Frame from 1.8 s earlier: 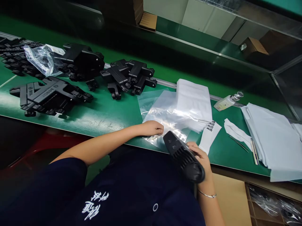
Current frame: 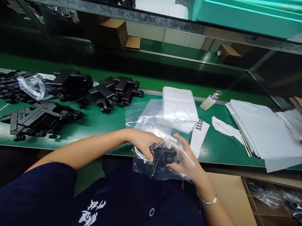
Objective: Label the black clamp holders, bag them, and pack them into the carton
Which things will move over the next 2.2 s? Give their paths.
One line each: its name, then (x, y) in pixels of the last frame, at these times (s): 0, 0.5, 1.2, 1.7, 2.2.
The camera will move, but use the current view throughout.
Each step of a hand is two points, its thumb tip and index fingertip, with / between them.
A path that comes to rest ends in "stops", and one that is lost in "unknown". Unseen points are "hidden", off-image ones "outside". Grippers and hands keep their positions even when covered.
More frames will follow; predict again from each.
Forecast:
black clamp holder: (160, 156) (146, 141) (279, 220) (282, 209) (274, 197)
clear plastic bag: (161, 156) (149, 145) (276, 223) (281, 212) (272, 199)
left hand: (152, 164)/(163, 153) (144, 146)/(148, 126) (174, 147)/(181, 135) (176, 144)/(178, 139) (155, 137)/(156, 127)
right hand: (166, 162)/(166, 143) (175, 156)/(170, 141) outside outside outside

